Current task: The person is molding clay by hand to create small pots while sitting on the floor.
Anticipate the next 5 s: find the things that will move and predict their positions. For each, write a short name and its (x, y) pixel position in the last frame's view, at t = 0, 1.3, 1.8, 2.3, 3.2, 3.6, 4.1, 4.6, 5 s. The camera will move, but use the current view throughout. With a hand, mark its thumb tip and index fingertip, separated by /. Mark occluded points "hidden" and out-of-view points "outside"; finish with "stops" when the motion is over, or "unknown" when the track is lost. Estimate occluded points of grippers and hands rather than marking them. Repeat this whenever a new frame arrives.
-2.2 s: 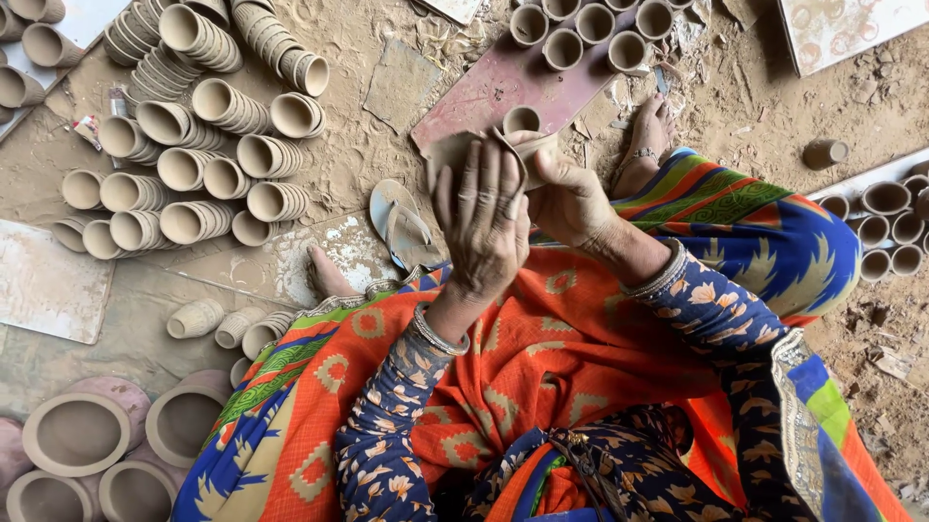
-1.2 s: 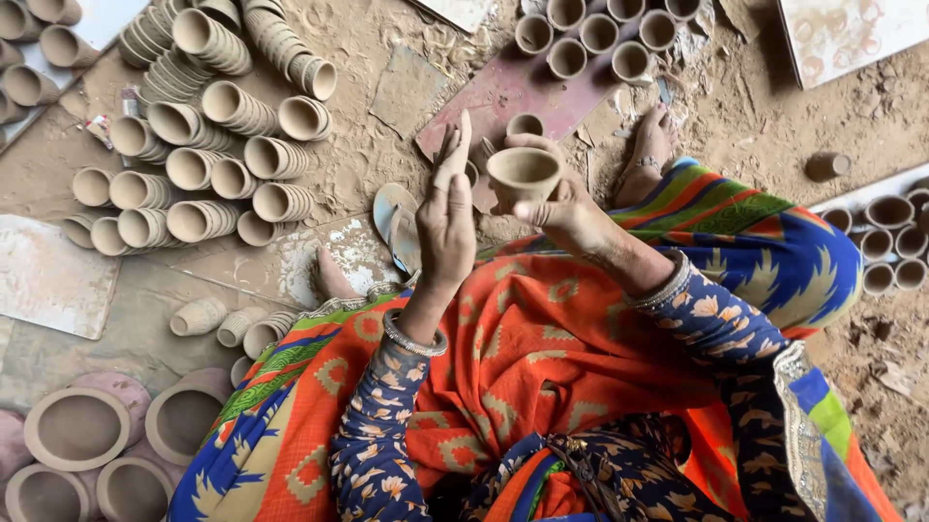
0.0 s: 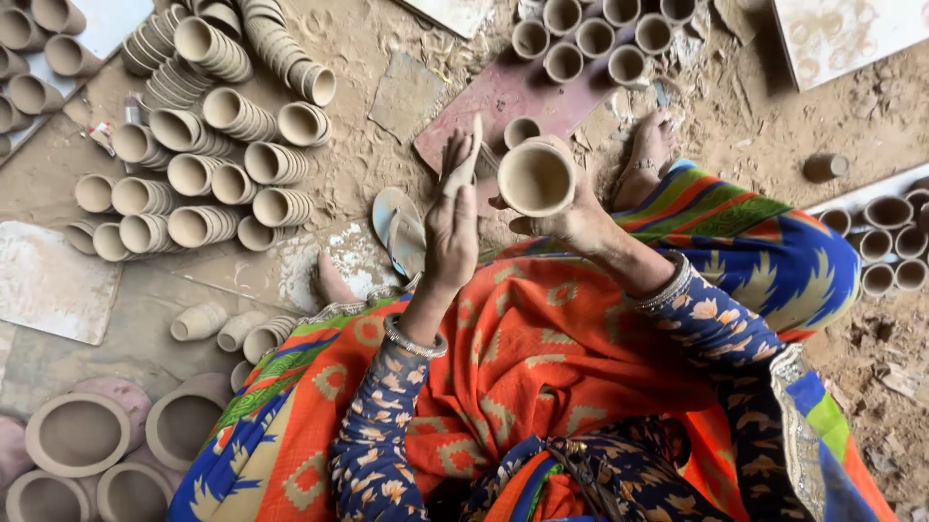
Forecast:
small clay cup: (536, 178) (484, 175) (469, 151) (461, 176) (420, 167) (421, 196) (424, 185) (443, 204) (434, 180)
piece of sandpaper: (464, 162) (418, 175) (411, 196) (401, 192) (431, 210) (370, 210) (402, 211) (399, 209) (441, 217)
left hand: (468, 185)/(472, 139) (475, 218)/(478, 191) (463, 182)/(457, 165) (438, 231)/(452, 201) (431, 202)/(411, 176) (432, 230)/(424, 211) (444, 207)/(434, 176) (434, 231)/(434, 202) (450, 215)/(444, 195)
right hand: (513, 223)/(520, 149) (465, 124)/(465, 178) (480, 101)/(448, 129) (466, 149)/(456, 131) (419, 140)/(409, 160) (413, 153)/(415, 188) (430, 167)/(411, 165) (437, 158)/(416, 187) (446, 145)/(419, 161)

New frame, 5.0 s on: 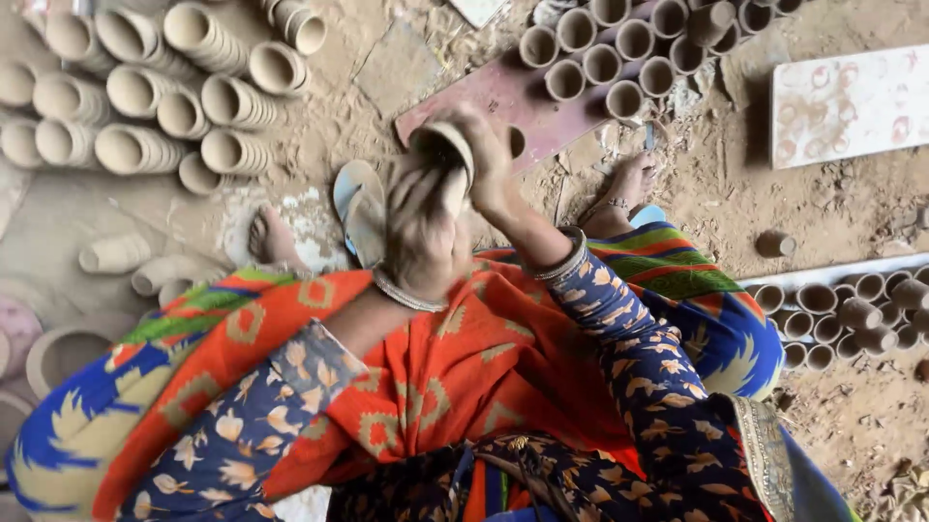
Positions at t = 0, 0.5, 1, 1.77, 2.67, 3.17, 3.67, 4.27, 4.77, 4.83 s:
small clay cup: (443, 149) (443, 178) (498, 126) (468, 97) (503, 70) (499, 116) (495, 128) (493, 138) (487, 150) (490, 161)
piece of sandpaper: (447, 188) (391, 157) (419, 129) (335, 120) (306, 105) (347, 126) (343, 130) (414, 149) (398, 160) (402, 173)
left hand: (457, 189)/(455, 166) (412, 217)/(440, 187) (411, 150)/(427, 111) (316, 112)/(334, 73) (301, 93)/(331, 52) (297, 118)/(336, 67) (348, 144)/(362, 91) (481, 181)/(483, 138) (467, 183)/(479, 160) (472, 197)/(485, 182)
right hand: (467, 115)/(432, 124) (441, 137)/(422, 157) (530, 74)/(477, 91) (492, 87)/(464, 63) (462, 87)/(455, 51) (527, 41)/(448, 93) (509, 62)/(449, 107) (512, 112)/(487, 106) (480, 134)/(486, 117) (481, 142)/(477, 131)

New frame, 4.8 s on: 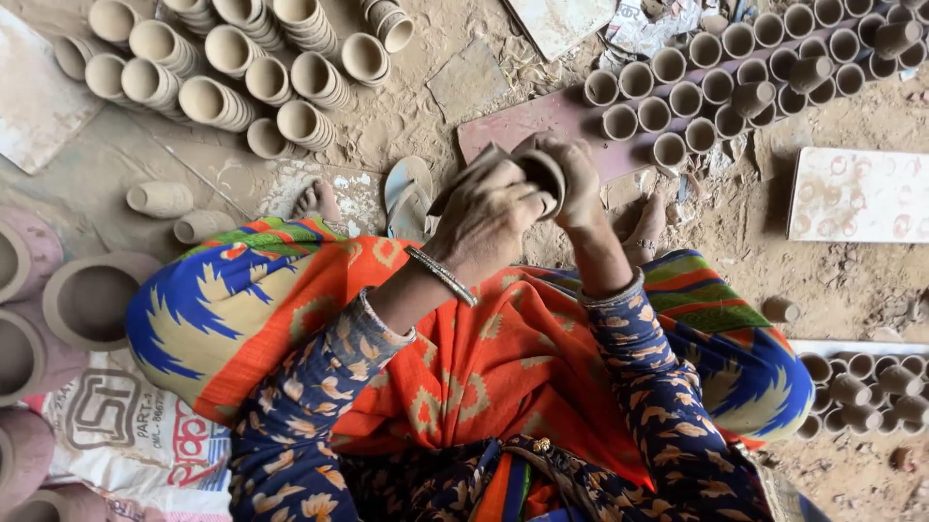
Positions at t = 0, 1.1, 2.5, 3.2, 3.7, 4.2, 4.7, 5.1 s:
small clay cup: (544, 178) (580, 145) (589, 176) (576, 168) (586, 160) (598, 158) (600, 161) (601, 173)
piece of sandpaper: (472, 168) (491, 98) hidden hidden hidden hidden hidden hidden
left hand: (533, 204)/(546, 194) (581, 172)/(569, 165) (608, 174)/(622, 152) (575, 193)/(577, 192) (578, 189)/(580, 188) (596, 189)/(595, 184) (602, 190)/(605, 176) (587, 192)/(593, 187)
right hand: (540, 159)/(538, 148) (586, 129)/(559, 115) (610, 146)/(584, 135) (594, 147)/(580, 137) (597, 136)/(580, 129) (612, 132)/(590, 130) (598, 145)/(597, 131) (593, 157)/(593, 141)

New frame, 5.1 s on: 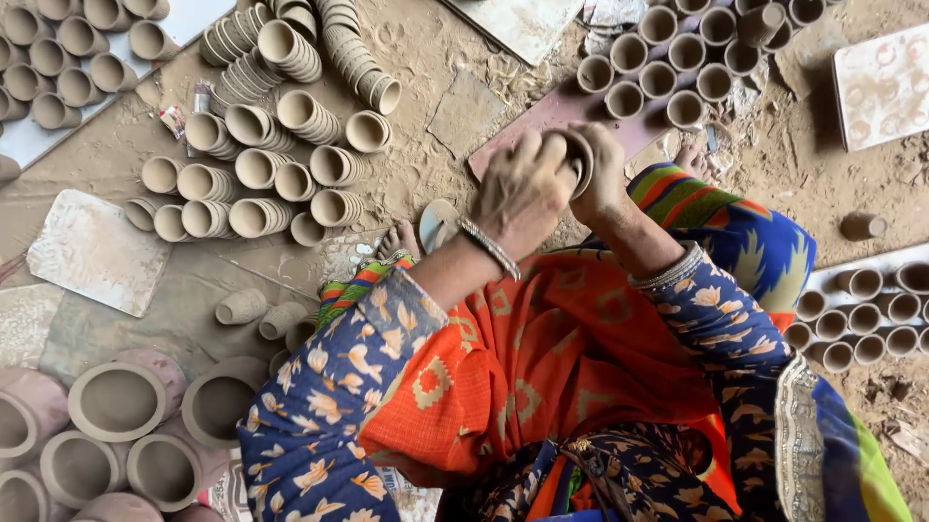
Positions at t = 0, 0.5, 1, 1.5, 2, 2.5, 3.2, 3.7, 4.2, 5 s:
small clay cup: (576, 160) (584, 154) (573, 180) (577, 168) (587, 165) (581, 148) (582, 148) (573, 149) (577, 138) (591, 152)
piece of sandpaper: hidden hidden (553, 137) (574, 174) (585, 192) hidden hidden (560, 168) (560, 162) (506, 106)
left hand: (554, 189)/(559, 182) (566, 180)/(567, 171) (556, 149)/(551, 155) (563, 192)/(563, 188) (574, 205)/(575, 190) (569, 190)/(564, 185) (577, 185)/(582, 179) (571, 182)/(570, 178) (559, 181)/(563, 177) (522, 114)/(521, 90)
right hand: (562, 149)/(558, 134) (571, 145)/(576, 124) (593, 137)/(578, 156) (607, 119)/(546, 137) (622, 139)/(557, 143) (615, 119)/(566, 121) (612, 123)/(562, 125) (606, 122)/(558, 121) (615, 106)/(560, 112) (611, 107)/(563, 118)

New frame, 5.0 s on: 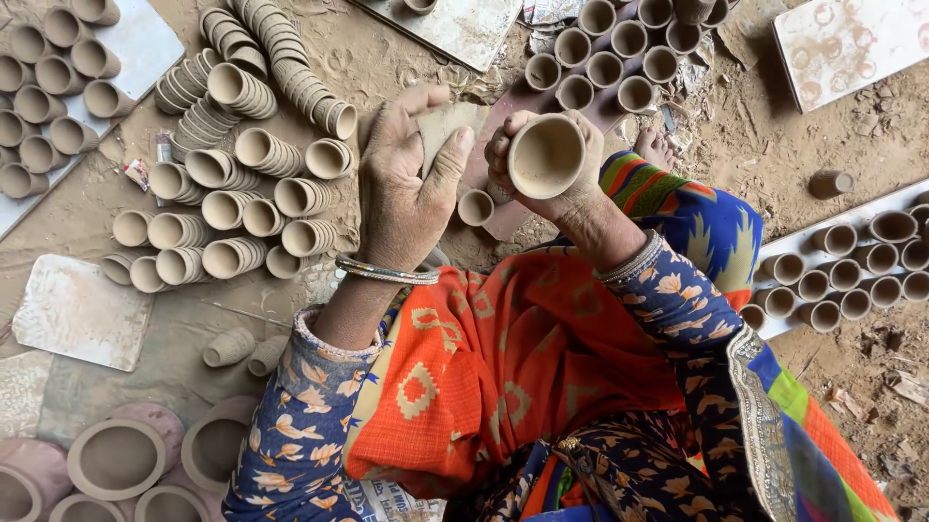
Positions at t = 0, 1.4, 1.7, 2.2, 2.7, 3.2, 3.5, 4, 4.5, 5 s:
small clay cup: (547, 157) hidden hidden hidden (493, 190) (485, 209) (489, 205) (497, 211) (504, 216) (510, 221)
piece of sandpaper: (447, 128) (489, 159) (477, 151) (487, 175) (404, 159) (435, 164) (431, 174) (488, 196) (500, 211) (486, 189)
left hand: (464, 134)/(459, 110) (532, 174)/(493, 94) (515, 162)/(501, 109) (498, 158)/(486, 108) (440, 135)/(436, 99) (456, 154)/(441, 107) (453, 164)/(423, 107) (513, 188)/(486, 121) (529, 207)/(491, 140) (508, 182)/(483, 129)
right hand: (561, 110)/(514, 128) (521, 171)/(488, 142) (508, 168)/(467, 161) (496, 178)/(473, 195) (515, 168)/(466, 184) (503, 162)/(460, 174) (497, 164)/(463, 172) (552, 180)/(510, 151) (523, 184)/(495, 135) (519, 183)/(494, 187)

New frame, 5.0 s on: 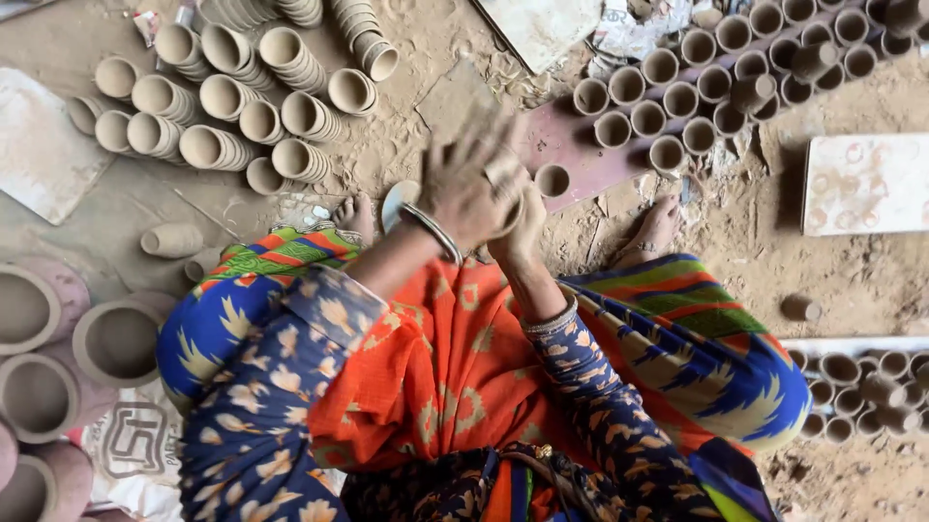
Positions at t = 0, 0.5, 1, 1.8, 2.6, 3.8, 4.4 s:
small clay cup: (508, 212) (521, 202) (525, 203) (530, 205) hidden (540, 192) (515, 181)
piece of sandpaper: (501, 171) (452, 152) (536, 240) (489, 167) (513, 191) (456, 145) (545, 250)
left hand: (525, 172)/(519, 111) (481, 146)/(473, 71) (547, 225)/(562, 165) (509, 174)/(512, 114) (543, 207)/(560, 142) (485, 142)/(500, 84) (565, 253)/(573, 180)
right hand: (529, 179)/(504, 174) (550, 163)/(496, 175) (556, 178)/(532, 150) (566, 178)/(528, 171) (526, 184)/(499, 170) (590, 162)/(528, 160) (549, 180)/(521, 165)

